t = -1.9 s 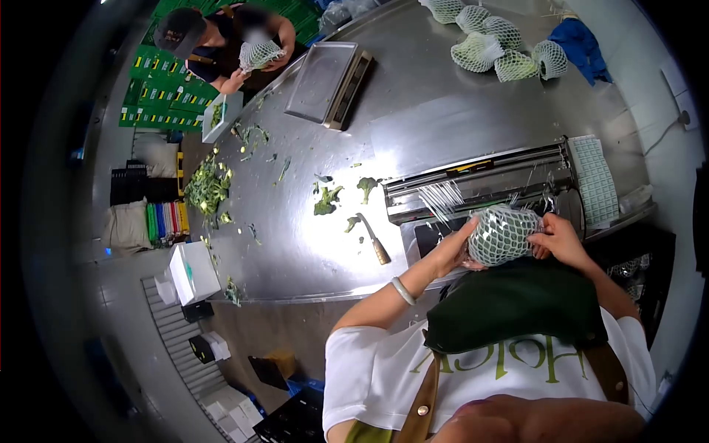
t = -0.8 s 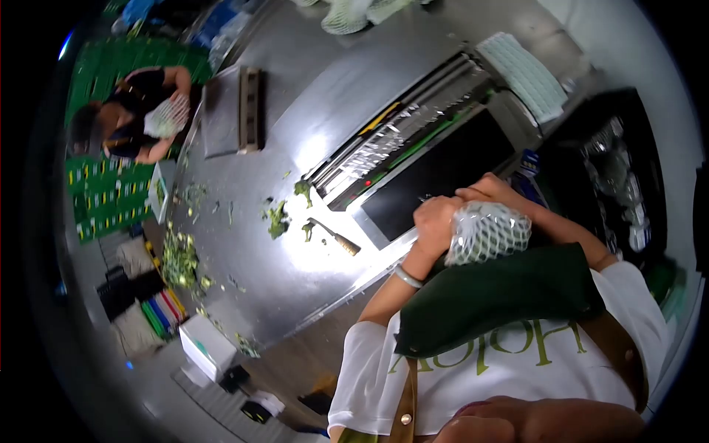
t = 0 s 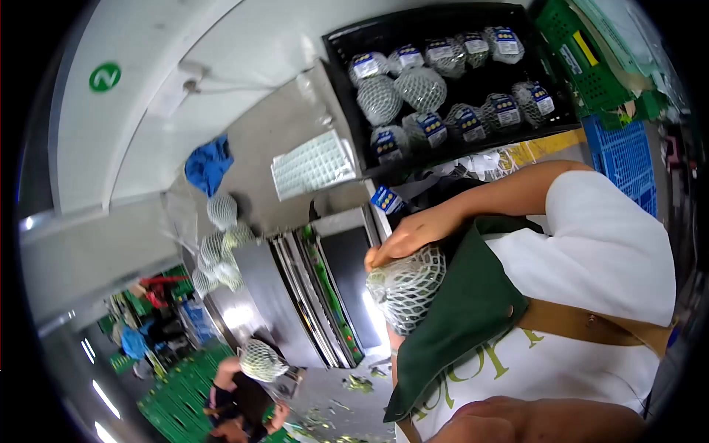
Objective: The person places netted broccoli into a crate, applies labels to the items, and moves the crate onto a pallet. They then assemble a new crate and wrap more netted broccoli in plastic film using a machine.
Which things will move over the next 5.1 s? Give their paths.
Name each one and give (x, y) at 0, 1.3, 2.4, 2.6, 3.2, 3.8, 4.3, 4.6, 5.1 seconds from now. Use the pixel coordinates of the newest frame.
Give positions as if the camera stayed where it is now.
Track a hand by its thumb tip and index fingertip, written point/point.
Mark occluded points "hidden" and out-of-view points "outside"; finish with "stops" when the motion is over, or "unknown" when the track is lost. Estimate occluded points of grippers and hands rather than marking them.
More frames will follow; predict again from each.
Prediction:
broccoli in white foam net: (408, 288) (458, 81) (465, 79) stops
broccoli in white foam net: (263, 360) (263, 360) (274, 329) (272, 332) (272, 332) (271, 331) (318, 334) (339, 312) (366, 294)
left hand: (361, 280)/(376, 255) (441, 91)/(440, 70) (280, 330)/(265, 332) (292, 355)/(280, 360) (300, 403)/(303, 399) (294, 332)/(266, 339) (325, 345)/(338, 328) (360, 339)/(372, 331) (360, 307)/(358, 308)
right hand: (397, 264)/(380, 269) (462, 86)/(468, 60) (284, 322)/(258, 317) (277, 302)/(254, 294) (244, 308)/(251, 306) (270, 316)/(261, 303) (317, 322)/(315, 300) (332, 293)/(340, 279) (346, 267)/(347, 260)

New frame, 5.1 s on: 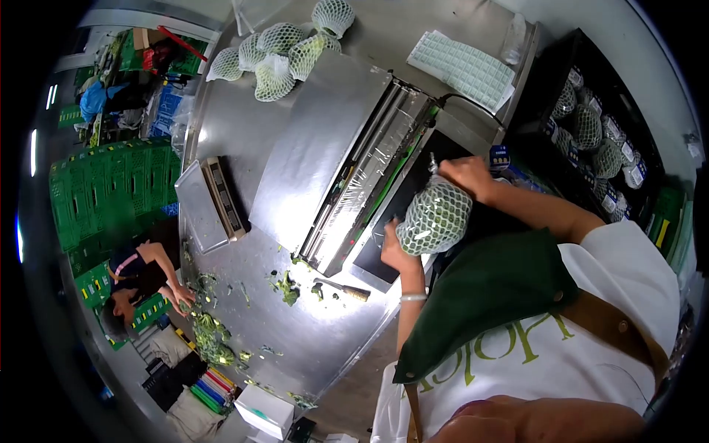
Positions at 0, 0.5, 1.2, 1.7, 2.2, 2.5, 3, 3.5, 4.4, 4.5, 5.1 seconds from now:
broccoli in white foam net: (435, 218) (466, 294) (539, 301) (656, 203) (641, 185) (636, 180) (643, 189) (648, 187) hidden hidden hidden
broccoli in white foam net: (274, 78) (274, 78) (274, 78) (274, 78) (274, 78) (274, 78) (274, 78) (274, 78) (274, 78) (273, 76) (248, 116)
left hand: (401, 223)/(396, 222) (451, 241)/(438, 230) (563, 219)/(559, 212) (646, 179)/(643, 170) (622, 178)/(632, 161) (618, 167)/(625, 155) (632, 199)/(642, 189) (640, 210)/(654, 198) (259, 101)/(234, 101) (267, 89)/(243, 88) (246, 136)/(237, 128)
right hand: (442, 177)/(447, 173) (456, 260)/(458, 261) (551, 251)/(530, 255) (654, 213)/(649, 191) (634, 180)/(643, 183) (630, 176)/(637, 175) (620, 211)/(616, 208) (625, 214)/(631, 203) (444, 214)/(433, 209) (440, 209)/(431, 204) (364, 123)/(340, 105)

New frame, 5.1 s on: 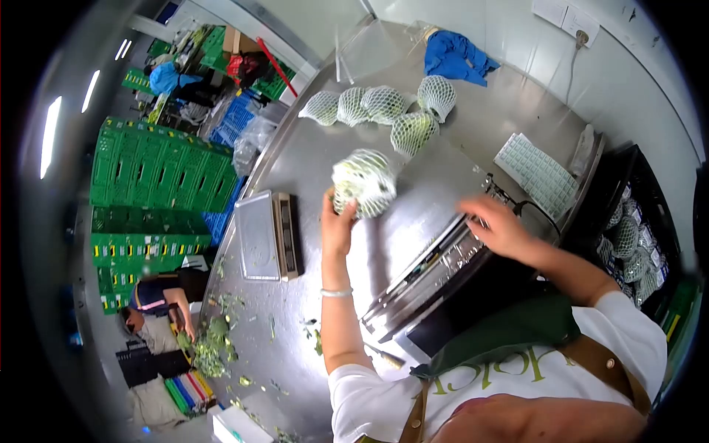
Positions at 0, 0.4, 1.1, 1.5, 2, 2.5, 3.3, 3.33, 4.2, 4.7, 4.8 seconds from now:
broccoli in white foam net: (364, 184) (407, 251) (417, 239) (417, 239) (417, 252) (487, 317) (498, 304) (497, 305) (539, 397) (644, 312) (660, 308)
left hand: (354, 200)/(343, 187) (385, 258)/(371, 244) (399, 311)/(403, 318) (352, 228)/(358, 233) (413, 267)/(392, 243) (445, 325)/(470, 324) (473, 299)/(468, 299) (475, 301)/(471, 301) (540, 338)/(537, 320) (635, 291)/(636, 294) (654, 295)/(650, 277)
right hand: (472, 228)/(459, 208) (440, 245)/(409, 216) (500, 230)/(507, 232) (432, 171)/(426, 171) (434, 246)/(428, 223) (502, 310)/(518, 297) (501, 270)/(512, 270) (499, 273)/(509, 274) (554, 369)/(559, 360) (638, 338)/(648, 303) (654, 327)/(665, 303)

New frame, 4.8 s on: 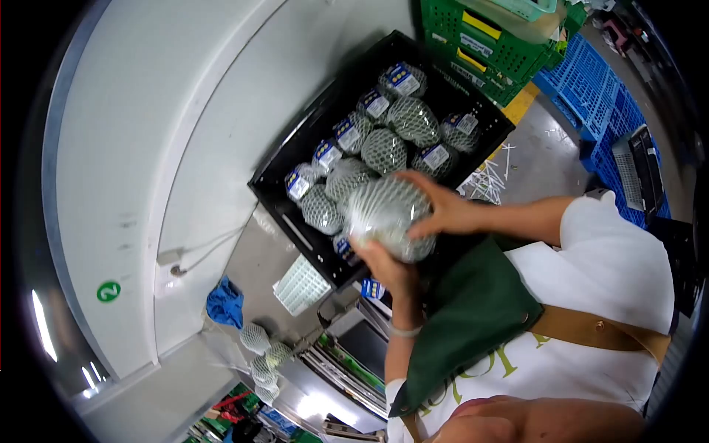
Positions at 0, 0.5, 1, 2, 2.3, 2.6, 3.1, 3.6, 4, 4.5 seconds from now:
broccoli in white foam net: (390, 217) (432, 86) (426, 97) (433, 98) stops
strip of blue labels: (372, 289) hidden hidden (371, 291) (373, 298) (373, 272) (361, 277) (342, 282) (346, 256) (378, 248)
blue and white product label: hidden hidden hidden hidden hidden hidden (361, 272) (321, 208) stops
blue and white product label: hidden hidden hidden hidden hidden hidden hidden (343, 279) (348, 254) (336, 179)
left hand: (366, 242)/(357, 223) (427, 122)/(415, 102) (423, 121)/(412, 101) (376, 293)/(375, 284) (385, 300)/(382, 295) (384, 272)/(373, 265) (357, 272)/(358, 269) (343, 286)/(348, 284) (356, 262)/(351, 257) (385, 256)/(386, 254)
right hand: (412, 239)/(395, 173) (435, 107)/(431, 72) (423, 115)/(424, 78) (401, 245)/(400, 229) (379, 281)/(361, 269) (373, 265)/(355, 257) (351, 263)/(347, 254) (320, 202)/(307, 190) (339, 252)/(332, 246) (332, 165)/(333, 159)

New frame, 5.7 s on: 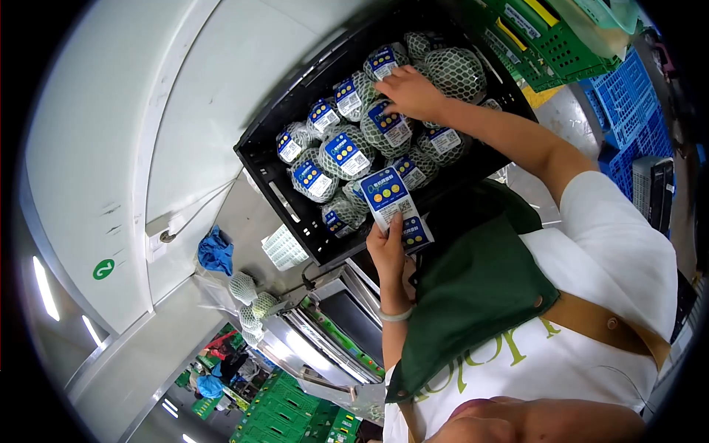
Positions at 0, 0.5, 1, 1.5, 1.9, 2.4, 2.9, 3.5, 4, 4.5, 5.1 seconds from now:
strip of blue labels: (392, 203) (411, 194) (414, 183) (432, 188) (436, 190) (392, 262) (360, 272) (356, 270) (356, 270) (356, 270) hidden
sheet of small green stickers: (285, 247) (285, 247) (285, 247) (285, 247) (285, 247) (285, 247) (285, 247) (289, 243) (293, 337) (370, 302) (383, 279)
blue and white product label: (388, 197) (409, 193) (418, 95) stops
blue and white product label: hidden hidden (407, 178) (425, 185) (457, 76) stops
left hand: (396, 215)/(398, 211) (394, 191)/(392, 186) (413, 193)/(416, 191) (414, 183)/(410, 180) (429, 193)/(433, 187) (392, 261)/(382, 250) (338, 293)/(331, 291) (285, 253)/(284, 260) (299, 322)/(283, 320) (337, 319)/(329, 321) (346, 278)/(343, 278)
right hand: (388, 113)/(382, 90) (413, 174)/(418, 163) (418, 78)/(412, 55) (428, 165)/(429, 152) (458, 72)/(456, 49) (380, 249)/(373, 240) (349, 266)/(354, 259) (373, 269)/(369, 261) (291, 315)/(283, 313) (356, 282)/(354, 270) (375, 256)/(364, 250)

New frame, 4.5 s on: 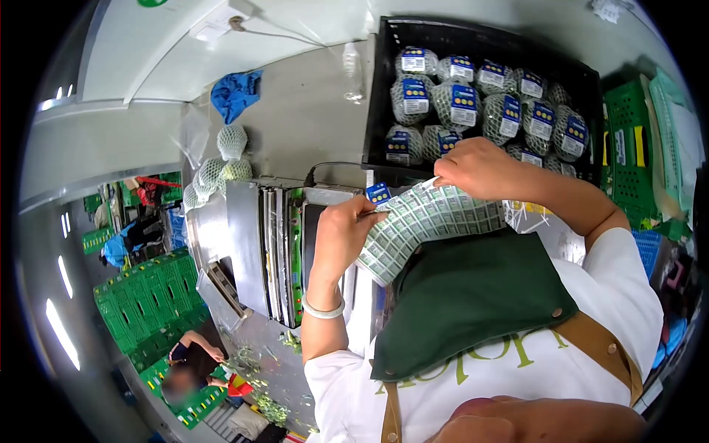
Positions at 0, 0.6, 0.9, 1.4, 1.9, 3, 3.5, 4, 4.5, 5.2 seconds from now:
sheet of small green stickers: (427, 221) (463, 208) (470, 213) (470, 219) (481, 204) (466, 202) (456, 199) (447, 206) (438, 200) (412, 182)
left hand: (379, 214)/(369, 211) (438, 179)/(433, 176) (442, 178)/(439, 175) (443, 181)/(440, 180) (450, 178)/(448, 178) (427, 181)/(425, 181) (415, 160)/(409, 142) (397, 183)/(382, 159) (402, 172)/(397, 168) (353, 165)/(349, 161)
right hand: (442, 190)/(452, 177) (483, 180)/(483, 166) (473, 183)/(481, 162) (474, 188)/(477, 182) (576, 117)/(578, 119) (511, 100)/(513, 94) (447, 184)/(453, 175) (447, 186)/(457, 178) (429, 173)/(430, 160) (463, 87)/(470, 87)

